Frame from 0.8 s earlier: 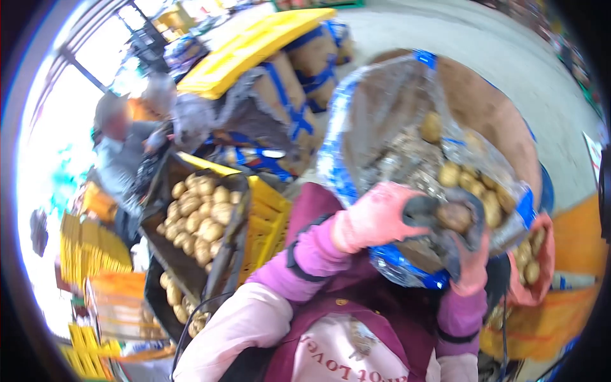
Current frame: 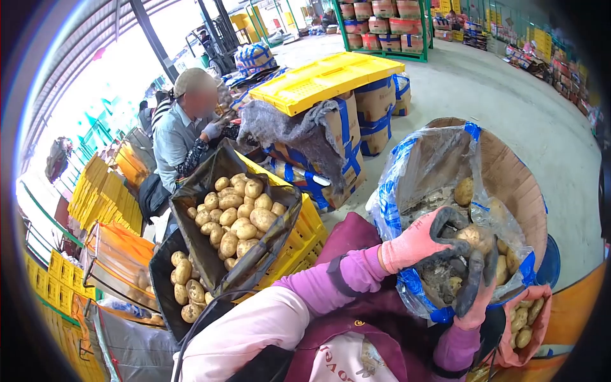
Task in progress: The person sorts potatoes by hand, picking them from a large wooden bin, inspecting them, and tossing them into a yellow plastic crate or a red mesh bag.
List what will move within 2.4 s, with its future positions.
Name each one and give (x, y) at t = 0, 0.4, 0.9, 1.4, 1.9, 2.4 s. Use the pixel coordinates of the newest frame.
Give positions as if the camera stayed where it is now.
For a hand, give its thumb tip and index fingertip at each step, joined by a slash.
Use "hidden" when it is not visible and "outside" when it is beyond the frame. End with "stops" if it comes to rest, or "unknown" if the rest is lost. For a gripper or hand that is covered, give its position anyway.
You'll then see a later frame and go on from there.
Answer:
large brown potato: (475, 240) (472, 261) (467, 263) (468, 244) (476, 252) (476, 247)
left hand: (457, 249)/(461, 222) (447, 267)/(463, 226) (451, 256)/(459, 226) (454, 264)/(469, 222) (450, 240)/(452, 212) (456, 245)/(461, 227)
right hand: (472, 261)/(490, 235) (464, 272)/(479, 253) (478, 262)/(474, 246) (489, 254)/(490, 235) (486, 261)/(485, 239) (466, 272)/(491, 247)

